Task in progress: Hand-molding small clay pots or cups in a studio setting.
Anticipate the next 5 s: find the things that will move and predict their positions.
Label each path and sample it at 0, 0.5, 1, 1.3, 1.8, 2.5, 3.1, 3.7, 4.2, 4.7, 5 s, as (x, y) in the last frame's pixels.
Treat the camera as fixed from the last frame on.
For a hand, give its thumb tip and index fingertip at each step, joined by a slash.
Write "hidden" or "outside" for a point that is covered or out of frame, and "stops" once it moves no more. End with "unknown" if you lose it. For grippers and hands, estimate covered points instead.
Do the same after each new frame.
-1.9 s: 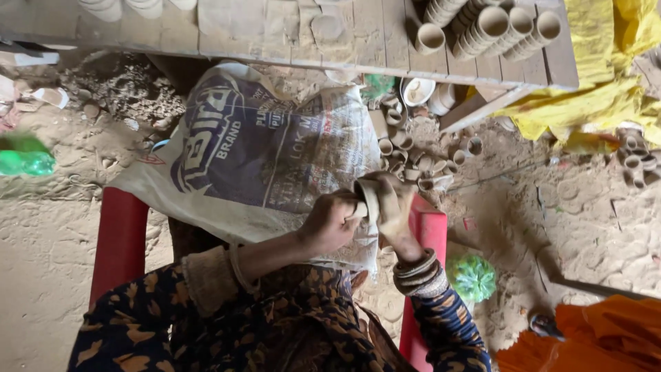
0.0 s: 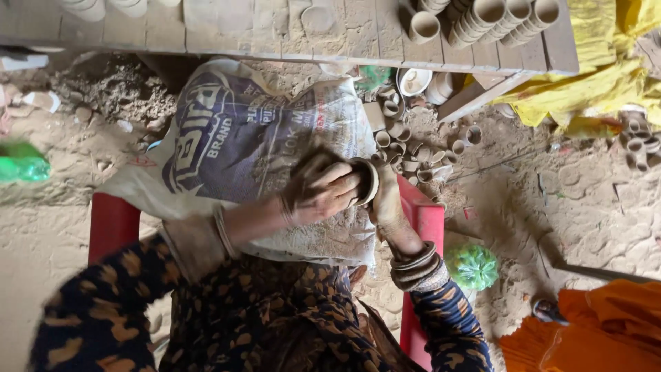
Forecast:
small ribbed clay cup: (365, 182) (383, 182) (382, 191) (375, 183) (361, 188) (366, 185) (369, 192) (363, 171) (386, 180) (383, 185) (353, 153)
piece of sandpaper: (313, 165) (303, 156) (330, 173) (327, 177) (307, 174) (347, 181) (334, 185) (354, 169) (360, 173) (282, 150) (294, 150)
left hand: (361, 184)/(360, 186) (312, 166)/(323, 159) (366, 206)/(370, 201) (377, 197)/(378, 190) (357, 204)/(355, 197) (355, 196)/(363, 189) (367, 195)/(367, 201) (363, 178)/(369, 176) (366, 176)/(366, 177) (286, 155)/(295, 141) (286, 141)/(284, 116)
right hand: (378, 158)/(352, 166) (396, 167)/(369, 161) (400, 161)/(363, 161) (389, 168)/(376, 164) (351, 181)/(354, 165) (369, 173)/(359, 160) (368, 189)/(373, 171) (381, 157)/(361, 157) (386, 156)/(377, 154) (406, 152)/(371, 158) (346, 168)/(358, 147)

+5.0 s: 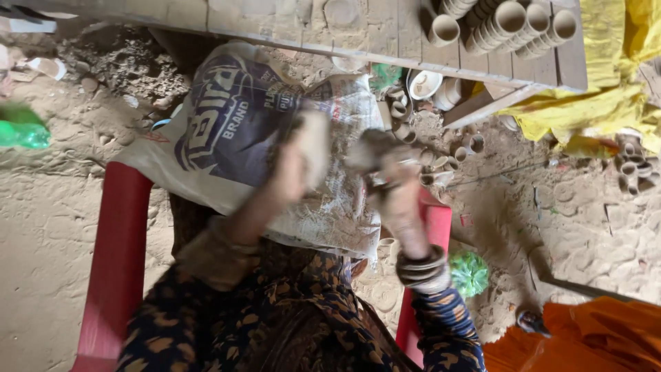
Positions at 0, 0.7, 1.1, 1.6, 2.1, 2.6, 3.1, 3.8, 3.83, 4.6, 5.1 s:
small ribbed clay cup: (370, 152) (388, 180) (403, 202) (365, 171) (350, 170) (365, 167) (395, 193) (398, 184) (400, 184) (401, 178) (405, 182)
piece of sandpaper: (313, 145) (288, 138) (293, 147) (320, 159) (319, 165) (301, 149) (303, 154) (348, 180) (347, 178) (382, 198) (358, 184)
left hand: (306, 135)/(305, 111) (267, 126)/(284, 104) (268, 138)/(289, 119) (300, 156)/(310, 146) (314, 152)/(328, 134) (287, 143)/(300, 136) (288, 151)/(302, 133) (377, 206)/(393, 201) (380, 206)/(396, 201) (379, 204)/(398, 190) (356, 195)/(373, 178)
right hand: (361, 167)/(375, 146) (410, 177)/(391, 160) (422, 161)/(383, 186) (357, 185)/(377, 161) (342, 192)/(365, 164) (372, 176)/(375, 154) (414, 156)/(379, 172) (425, 171)/(399, 158) (428, 170)/(398, 160) (401, 165)/(410, 153) (401, 173)/(414, 151)

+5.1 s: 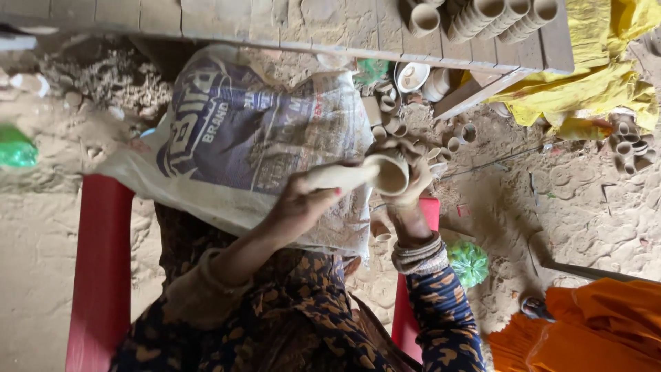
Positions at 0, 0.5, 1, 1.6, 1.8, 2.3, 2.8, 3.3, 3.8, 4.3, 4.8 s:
small ribbed clay cup: (387, 174) (394, 165) (373, 172) (374, 189) (354, 183) hidden hidden hidden (349, 192) (388, 185) (346, 163)
piece of sandpaper: (339, 178) (304, 158) (314, 158) (357, 179) (346, 171) (350, 201) (327, 190) (342, 156) (339, 182) (291, 151) (309, 181)
left hand: (337, 190)/(354, 171) (307, 171)/(314, 145) (346, 180)/(355, 151) (367, 184)/(377, 158) (351, 156)/(356, 130) (370, 214)/(393, 189) (361, 151)/(378, 124) (361, 148)/(373, 145) (338, 130)/(356, 124) (273, 116)/(292, 96) (295, 142)/(328, 127)
right hand: (383, 164)/(394, 142) (420, 144)/(379, 142) (397, 142)/(364, 147) (371, 159)/(372, 147) (355, 167)/(359, 161) (362, 183)/(362, 171) (370, 189)/(366, 165) (357, 180)/(357, 167) (351, 190)/(345, 179) (411, 152)/(370, 161) (382, 152)/(355, 138)

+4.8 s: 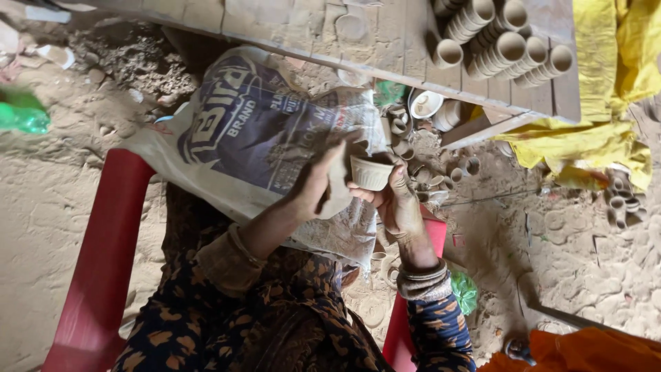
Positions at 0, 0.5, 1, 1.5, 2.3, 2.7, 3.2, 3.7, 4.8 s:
small ribbed clay cup: (370, 173) (371, 173) (370, 165) (378, 160) (380, 161) (379, 160) (369, 166) (370, 164) (379, 180)
piece of sandpaper: (337, 184) (339, 170) (339, 168) (342, 178) (336, 170) (332, 167) (350, 166) (345, 151) (360, 175)
left hand: (331, 144)/(362, 135) (331, 144)/(349, 126) (330, 140)/(350, 123) (338, 144)/(359, 129) (375, 189)/(375, 156) (372, 176)/(374, 152) (365, 163)/(364, 153) (351, 156)/(362, 139) (372, 180)/(375, 144)
right hand: (407, 167)/(381, 150) (404, 166)/(388, 158) (396, 172)/(389, 159) (387, 181)/(387, 157) (373, 183)/(375, 169) (373, 182)/(374, 178) (366, 185)/(366, 173) (367, 188)/(369, 174) (368, 193)/(371, 184)

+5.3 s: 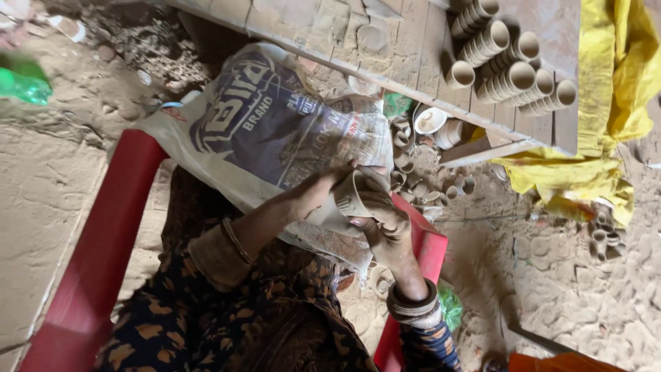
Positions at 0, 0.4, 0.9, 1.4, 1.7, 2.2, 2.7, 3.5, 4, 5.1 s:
small ribbed clay cup: (354, 194) (374, 197) (383, 176) (391, 177) (393, 181) (384, 175) (380, 181) (380, 177) (389, 176) (383, 180)
piece of sandpaper: (333, 211) (357, 172) (321, 157) (350, 194) (359, 201) (351, 158) (368, 161) (344, 159) (355, 181) (367, 184)
left hand: (357, 163)/(382, 167) (363, 165)/(377, 146) (307, 133)/(329, 113) (370, 202)/(373, 160) (380, 196)/(378, 163) (366, 162)/(371, 130) (383, 164)/(392, 126) (355, 157)/(364, 120) (385, 198)/(390, 170) (381, 185)/(382, 143)
right hand: (354, 216)/(355, 202) (362, 205)/(371, 192) (395, 197)/(395, 178) (391, 197)/(391, 180) (387, 196)/(391, 181) (384, 196)/(389, 188) (375, 206)/(376, 210) (403, 186)/(392, 172) (400, 185)/(394, 177) (369, 205)/(372, 195)

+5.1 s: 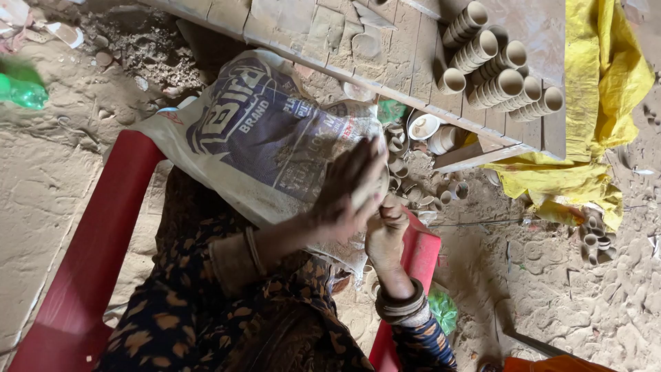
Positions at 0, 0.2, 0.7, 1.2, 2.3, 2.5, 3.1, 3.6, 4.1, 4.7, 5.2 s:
small ribbed clay cup: (380, 183) (386, 180) (399, 171) (438, 136) (469, 94) stops
piece of sandpaper: (365, 186) (361, 182) (302, 115) (271, 128) (262, 132) (251, 149) (240, 159) (235, 137) (231, 135) (255, 131) (364, 135)
small ribbed clay cup: hidden hidden hidden (392, 7) (392, 7) (392, 7) (392, 7) (392, 7) (389, 43) (445, 87) (460, 138)
left hand: (377, 187)/(378, 147) (368, 162)/(365, 125) (291, 83)/(321, 88) (254, 99)/(275, 100) (244, 98)/(265, 114) (233, 115)/(253, 130) (216, 133)/(226, 144) (211, 112)/(236, 122) (206, 107)/(233, 119) (230, 117)/(243, 113) (347, 122)/(361, 119)
right hand: (366, 208)/(369, 198) (359, 211)/(361, 207) (386, 194)/(386, 186) (428, 170)/(428, 163) (464, 129)/(469, 127) (465, 113)/(453, 121) (447, 118)/(447, 117) (380, 74)/(386, 74) (384, 77)/(395, 62) (447, 131)/(420, 123) (452, 163)/(420, 153)

